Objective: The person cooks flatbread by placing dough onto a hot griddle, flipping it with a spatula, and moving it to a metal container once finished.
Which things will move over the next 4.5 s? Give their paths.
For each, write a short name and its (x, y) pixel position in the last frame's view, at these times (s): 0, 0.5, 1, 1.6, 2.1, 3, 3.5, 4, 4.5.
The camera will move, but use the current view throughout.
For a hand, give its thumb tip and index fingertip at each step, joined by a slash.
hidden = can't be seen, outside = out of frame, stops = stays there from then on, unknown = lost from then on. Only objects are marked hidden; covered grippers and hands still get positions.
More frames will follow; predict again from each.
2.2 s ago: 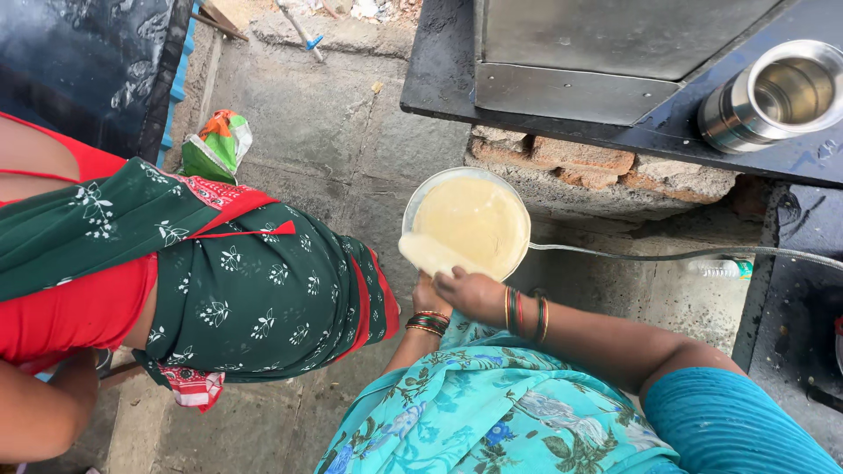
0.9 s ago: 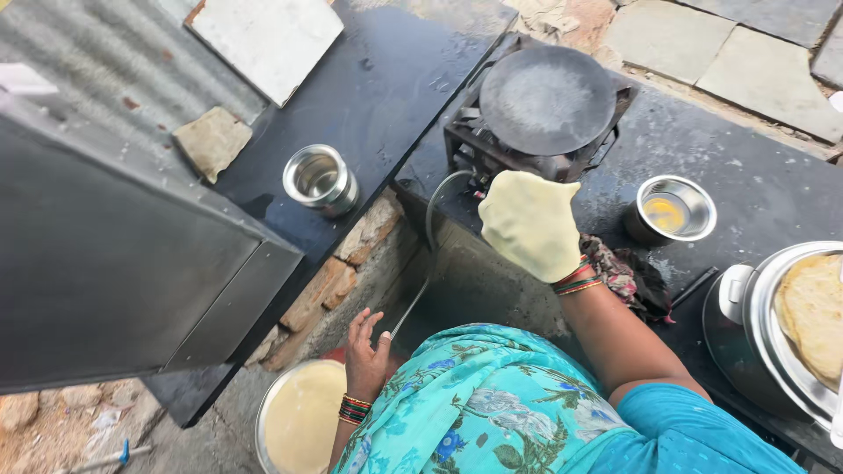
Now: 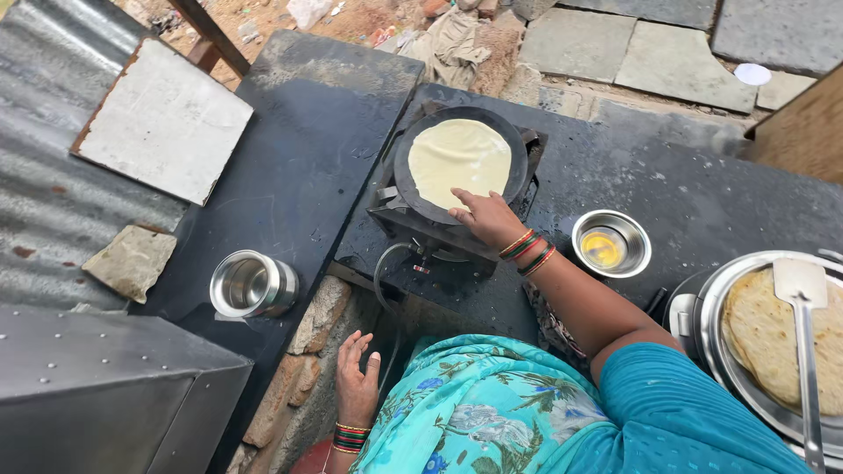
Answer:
long metal spatula: (805, 345) (799, 330) (752, 301) (626, 291) (625, 292) (471, 226) (430, 144) (491, 177) (482, 241)
left hand: (376, 354)/(370, 337) (391, 279)/(396, 260) (397, 272)/(405, 254) (382, 269)/(388, 252) (365, 261)/(370, 245) (292, 277)/(284, 257) (249, 290)/(238, 269) (264, 271)/(259, 251) (298, 256)/(296, 237)
right hand: (452, 211)/(455, 190) (790, 370)/(834, 370) (751, 363)/(773, 355) (641, 325)/(649, 314) (643, 338)/(654, 322) (525, 255)/(529, 235) (489, 176)/(489, 157) (553, 221)/(553, 201) (553, 289)/(551, 273)

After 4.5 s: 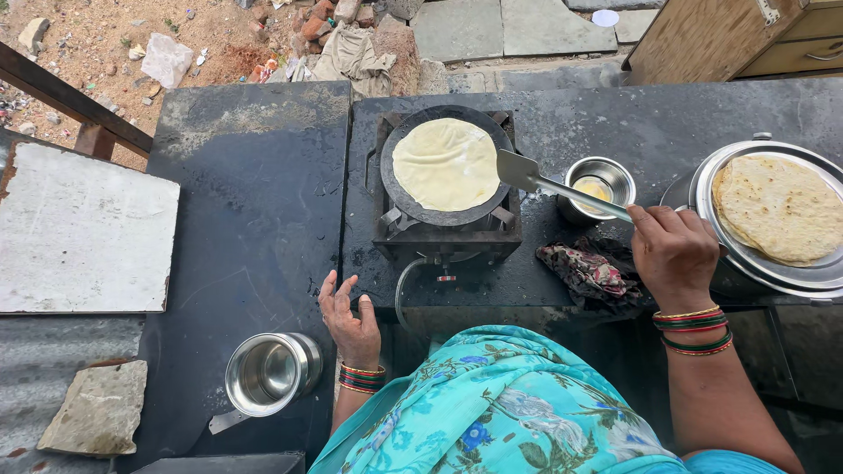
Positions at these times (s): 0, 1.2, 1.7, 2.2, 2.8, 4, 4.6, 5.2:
long metal spatula: (582, 199) (550, 146) (566, 147) (595, 155) (586, 158) (573, 157) (580, 168) (576, 175)
left hand: (365, 297)/(355, 278) (463, 337)/(442, 319) (504, 333)/(478, 315) (523, 344)/(498, 327) (470, 353)/(446, 338) (394, 298)/(383, 277) (375, 297)/(364, 279) (372, 308)/(360, 291)
right hand: (641, 222)/(634, 208) (602, 187)/(596, 162) (611, 185)/(603, 163) (635, 177)/(634, 158) (620, 175)/(621, 155) (608, 193)/(607, 175) (606, 189)/(609, 175) (598, 192)/(601, 176)

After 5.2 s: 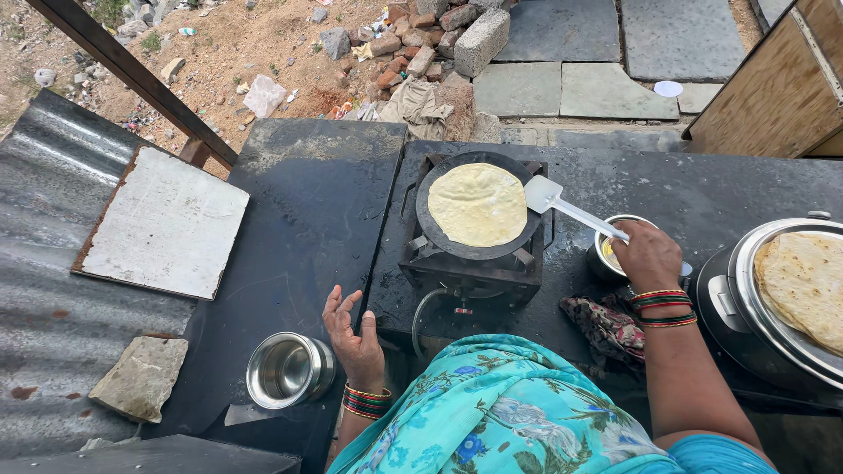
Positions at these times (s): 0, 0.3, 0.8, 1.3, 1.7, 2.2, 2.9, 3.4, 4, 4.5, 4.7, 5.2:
round flatbread dough: (477, 204) (479, 201) (488, 153) (483, 209) (483, 209) (483, 209) (483, 209) (478, 207) (478, 195) (471, 201) stops
long metal spatula: (590, 221) (559, 211) (553, 186) (572, 212) (624, 255) (712, 337) (635, 242) (547, 230) (523, 202) (579, 210) (588, 223) (560, 241)
left hand: (369, 313)/(361, 295) (374, 320)/(365, 301) (383, 343)/(373, 326) (433, 346)/(423, 328) (500, 352)/(491, 332) (534, 361)/(525, 340) (457, 357)/(446, 338) (401, 334)/(391, 316) (376, 306)/(369, 287) (385, 293)/(379, 274) (383, 291)/(379, 272) (384, 298)/(378, 280)
right hand: (611, 240)/(616, 225) (577, 225)/(579, 213) (576, 201)/(567, 184) (603, 241)/(600, 233) (660, 274)/(645, 281) (761, 347)/(753, 341) (666, 261)/(663, 244) (569, 251)/(568, 235) (560, 237)/(552, 214) (604, 245)/(612, 228) (615, 253)/(623, 238) (591, 267)/(597, 253)

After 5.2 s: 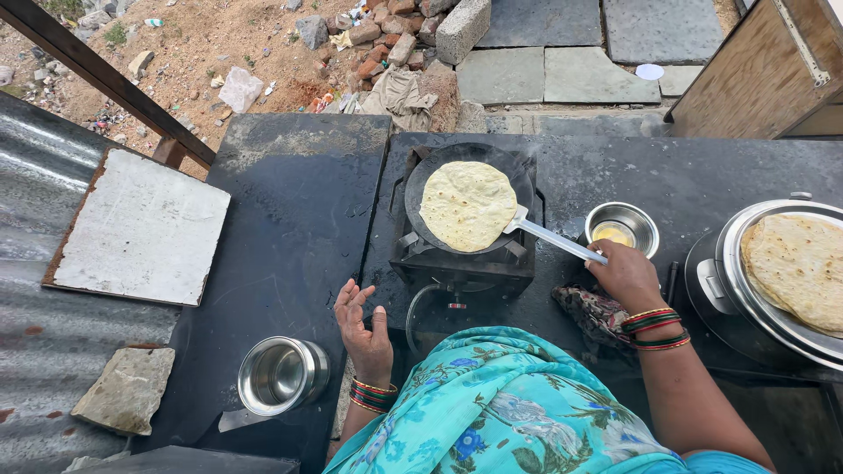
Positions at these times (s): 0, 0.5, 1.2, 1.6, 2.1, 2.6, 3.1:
round flatbread dough: (468, 205) (478, 142) (468, 200) (468, 200) (472, 156) (459, 201) (459, 201)
long metal spatula: (556, 240) (531, 197) (588, 220) (567, 246) (526, 199) (557, 208) (575, 241)
left hand: (381, 308)/(374, 290) (371, 322)/(362, 304) (391, 313)/(382, 295) (396, 313)/(400, 304) (420, 317)/(417, 306) (448, 302)/(457, 305) (453, 298)/(457, 303)
right hand: (588, 265)/(593, 250) (556, 226)/(550, 202) (618, 250)/(621, 233) (607, 271)/(606, 254) (550, 227)/(545, 204) (594, 243)/(590, 221) (616, 267)/(613, 250)

